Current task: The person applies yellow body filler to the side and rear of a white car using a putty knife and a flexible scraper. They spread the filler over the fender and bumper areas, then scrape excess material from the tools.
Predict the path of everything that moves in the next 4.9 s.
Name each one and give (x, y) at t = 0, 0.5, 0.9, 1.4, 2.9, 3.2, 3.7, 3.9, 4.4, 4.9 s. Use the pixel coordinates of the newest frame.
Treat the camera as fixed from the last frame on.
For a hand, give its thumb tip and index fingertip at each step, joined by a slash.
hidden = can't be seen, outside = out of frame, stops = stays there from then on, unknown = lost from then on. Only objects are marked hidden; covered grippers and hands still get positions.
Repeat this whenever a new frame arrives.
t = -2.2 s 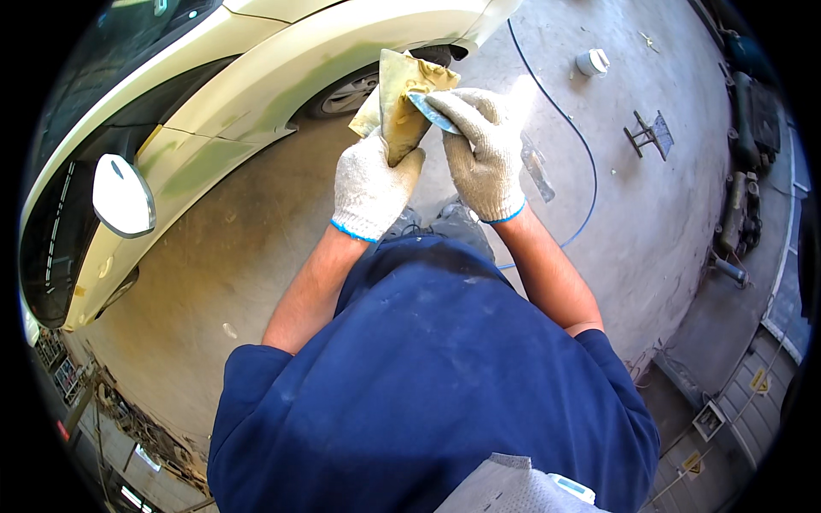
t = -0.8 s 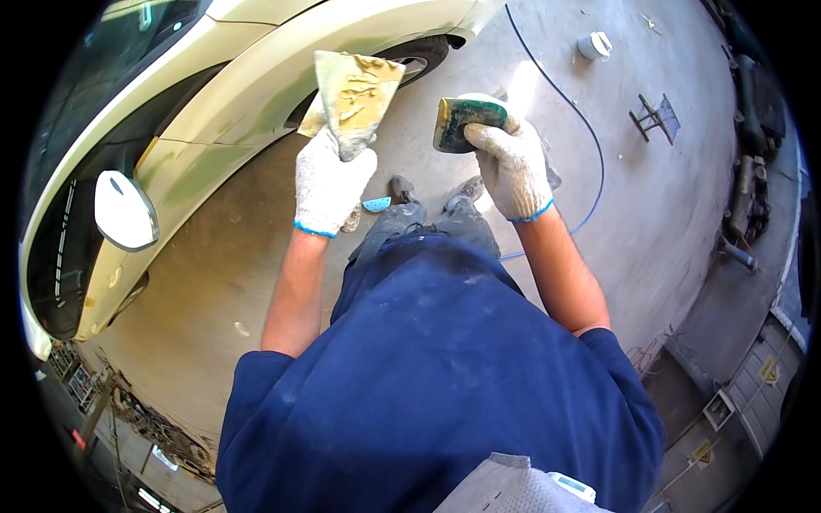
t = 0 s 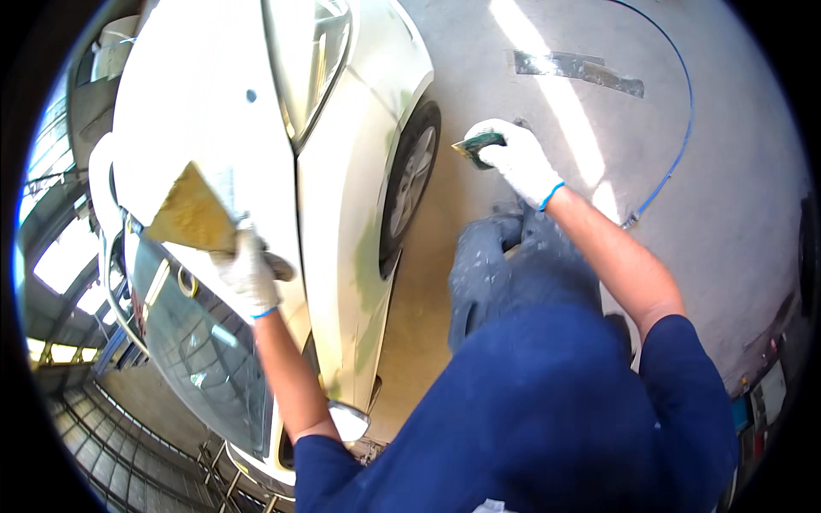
wide metal putty knife with yellow filler: (195, 215) (212, 76) (242, 62) hidden hidden hidden hidden hidden hidden hidden
dark green flexible scraper: (477, 149) (413, 67) (413, 85) (421, 109) (421, 84) (414, 107) (416, 69) (414, 97) (417, 68) (420, 70)
left hand: (247, 219)/(238, 210) (219, 94)/(222, 91) (248, 93)/(229, 82) (262, 90)/(244, 79) (215, 103)/(213, 95) (212, 99)/(225, 93) (235, 94)/(231, 85) (220, 99)/(222, 93) (247, 93)/(242, 79) (249, 92)/(236, 83)
right hand: (489, 150)/(473, 137) (424, 71)/(412, 66) (422, 86)/(412, 79) (425, 106)/(417, 101) (430, 91)/(422, 82) (425, 109)/(412, 98) (422, 82)/(415, 76) (425, 97)/(413, 89) (424, 76)/(417, 70) (426, 80)/(418, 74)

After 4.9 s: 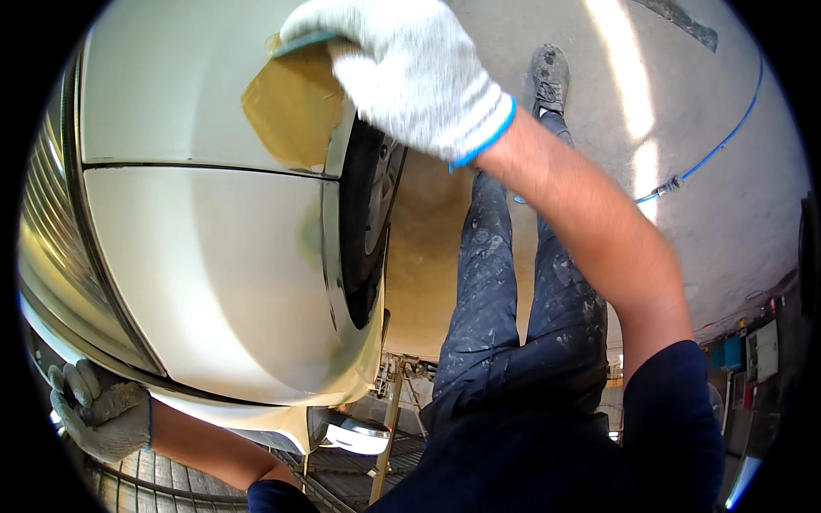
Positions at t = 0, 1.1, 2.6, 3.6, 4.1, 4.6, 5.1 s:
dark green flexible scraper: (305, 42) (396, 47) (370, 114) (391, 111) (368, 169) (380, 107) (373, 190)
right hand: (339, 67)/(302, 63) (410, 47)/(386, 34) (387, 120)/(365, 104) (400, 123)/(386, 101) (389, 167)/(373, 150) (386, 112)/(377, 88) (386, 198)/(368, 170)

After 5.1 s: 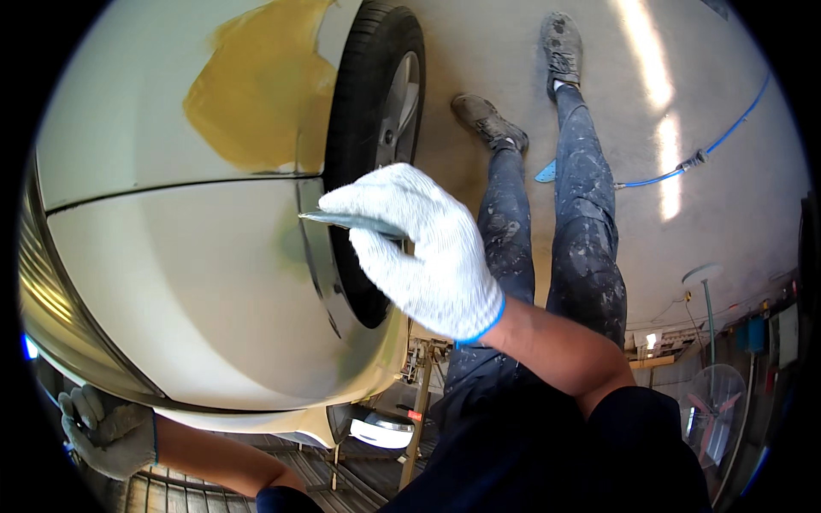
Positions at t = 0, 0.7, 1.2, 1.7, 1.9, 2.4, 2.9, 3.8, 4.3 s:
dark green flexible scraper: (349, 222) (298, 213) (333, 289) (297, 202) (294, 275) (356, 199) (335, 203) (345, 183) (345, 253)
left hand: (78, 431)/(66, 401) (79, 433)/(68, 408) (83, 437)/(66, 408) (78, 426)/(63, 394) (76, 423)/(62, 389) (81, 425)/(63, 394) (77, 422)/(62, 391) (79, 417)/(63, 384) unknown
right hand: (367, 228)/(338, 199) (321, 243)/(286, 196) (351, 287)/(312, 268) (315, 229)/(282, 187) (316, 283)/(278, 244) (361, 205)/(338, 183) (347, 213)/(316, 192) (353, 185)/(332, 162) (353, 252)/(325, 233)

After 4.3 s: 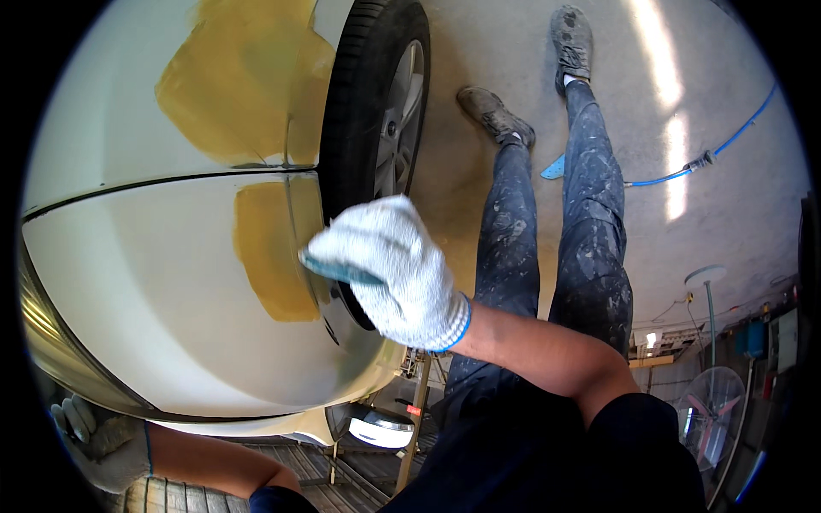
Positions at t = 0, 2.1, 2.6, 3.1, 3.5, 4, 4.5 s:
dark green flexible scraper: (341, 271) (375, 314) (350, 189) (372, 312) (336, 182) (330, 341) (348, 175)
right hand: (350, 268)/(318, 250) (375, 310)/(354, 304) (363, 188)/(334, 171) (380, 301)/(354, 299) (355, 186)/(325, 162) (348, 336)/(326, 313) (373, 177)/(334, 151)

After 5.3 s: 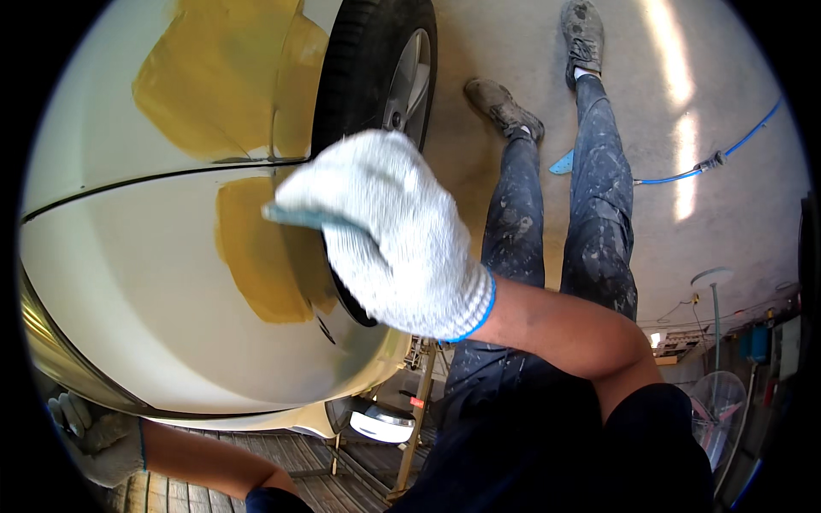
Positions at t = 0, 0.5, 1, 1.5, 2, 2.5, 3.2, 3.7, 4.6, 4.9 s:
dark green flexible scraper: (312, 218) (354, 170) (355, 198) (350, 181) outside outside outside outside (379, 18) (343, 45)
right hand: (343, 226)/(296, 207) (355, 194)/(331, 174) (377, 203)/(338, 183) (365, 187)/(331, 175) outside outside outside outside (380, 33)/(352, 19) (354, 61)/(323, 46)

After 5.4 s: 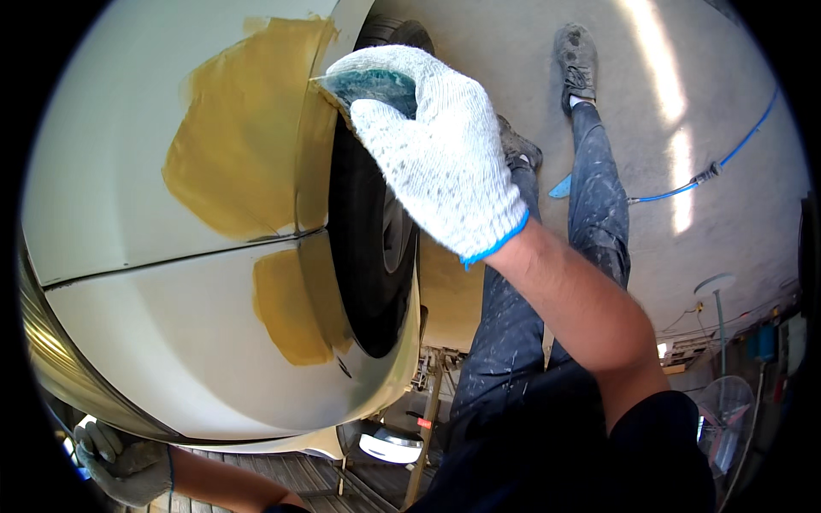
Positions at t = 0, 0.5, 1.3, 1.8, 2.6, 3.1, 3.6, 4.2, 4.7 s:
wide metal putty knife with yellow filler: hidden hidden hidden hidden (85, 394) outside (511, 506) outside (489, 504)
dark green flexible scraper: (366, 90) (384, 151) (341, 156) (311, 231) (449, 271) (606, 505) outside outside outside
left hand: (94, 458)/(78, 430) (96, 456)/(81, 427) (95, 453)/(86, 422) (100, 449)/(91, 419) (80, 405)/(77, 375) outside/(291, 510) (522, 504)/(519, 495) outside/(536, 512) (518, 502)/(511, 497)
right hand: (369, 108)/(347, 86) (384, 157)/(358, 136) (348, 155)/(319, 139) (343, 200)/(302, 185) (456, 278)/(428, 256) (605, 511)/(611, 503) outside outside outside

